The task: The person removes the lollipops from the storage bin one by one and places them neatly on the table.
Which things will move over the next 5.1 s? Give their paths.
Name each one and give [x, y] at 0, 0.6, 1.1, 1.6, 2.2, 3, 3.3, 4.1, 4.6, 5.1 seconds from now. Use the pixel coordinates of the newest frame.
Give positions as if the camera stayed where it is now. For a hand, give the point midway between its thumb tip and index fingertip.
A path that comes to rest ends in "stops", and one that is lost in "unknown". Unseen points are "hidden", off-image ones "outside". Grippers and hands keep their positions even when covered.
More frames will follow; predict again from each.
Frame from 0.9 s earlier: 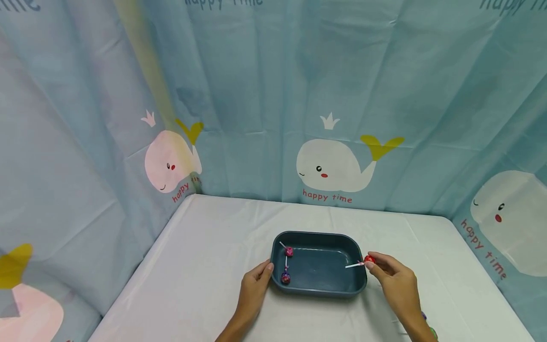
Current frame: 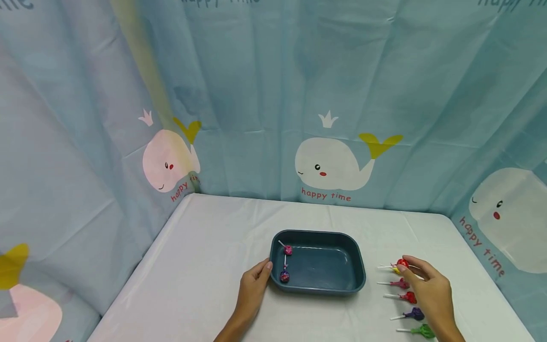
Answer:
red lollipop: [401, 263] [419, 270] [428, 274] [432, 276] stops
right hand: [400, 262] [421, 269] [429, 275] [435, 279] [434, 277] [431, 264] [417, 261] [381, 250] [360, 247] [342, 247]

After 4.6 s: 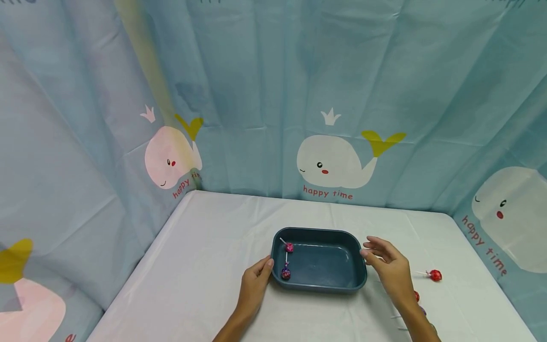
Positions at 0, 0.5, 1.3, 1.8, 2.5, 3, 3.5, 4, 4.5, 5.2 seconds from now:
pink lollipop: [289, 247] [289, 247] [289, 247] [289, 247] [289, 247] [289, 247] [289, 248] [289, 249] [291, 251] [299, 250]
right hand: [362, 245] [344, 245] [316, 244] [302, 242] [290, 244] [285, 248] [282, 247] [282, 252] [283, 254] [292, 253]

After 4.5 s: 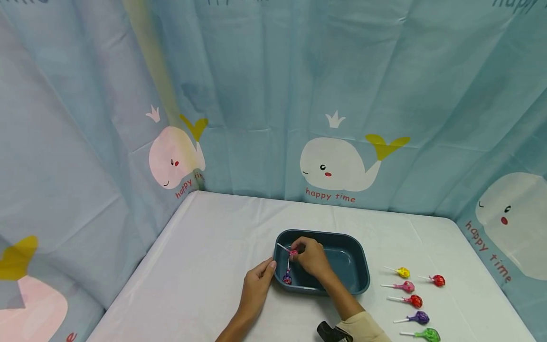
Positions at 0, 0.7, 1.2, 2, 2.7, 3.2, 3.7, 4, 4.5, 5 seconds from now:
pink lollipop: [293, 253] [302, 252] [309, 255] [326, 258] [348, 259] [366, 263] [387, 269] [400, 272] [417, 279] [435, 287]
right hand: [286, 255] [294, 255] [301, 255] [319, 258] [341, 257] [361, 259] [382, 264] [396, 270] [415, 276] [434, 287]

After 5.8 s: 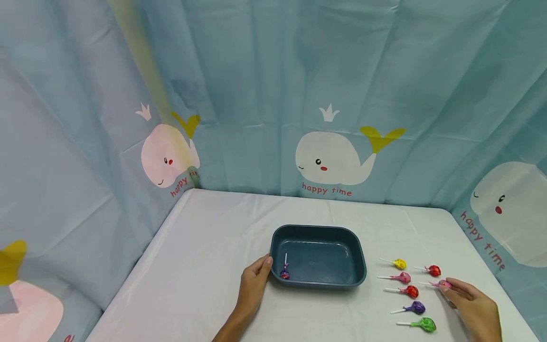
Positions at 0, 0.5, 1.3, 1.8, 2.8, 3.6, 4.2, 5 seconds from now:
right hand: [444, 288] [443, 291] [445, 280] [427, 269] [384, 258] [356, 252] [335, 252] [309, 252]

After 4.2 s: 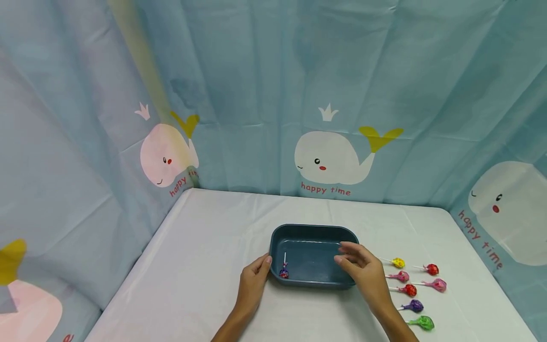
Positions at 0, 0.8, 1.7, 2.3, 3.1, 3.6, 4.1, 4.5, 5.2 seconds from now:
purple lollipop: [284, 273] [284, 273] [284, 273] [284, 273] [284, 270] [286, 268] [292, 263] [299, 259] [318, 256]
right hand: [334, 251] [308, 251] [285, 256] [278, 262] [274, 273] [277, 273] [282, 265] [289, 262] [309, 257]

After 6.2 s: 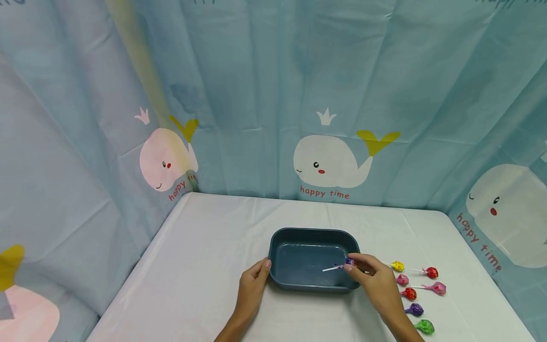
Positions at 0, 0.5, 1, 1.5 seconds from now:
purple lollipop: [348, 263] [367, 268] [383, 276] hidden
right hand: [342, 260] [362, 265] [380, 274] unknown

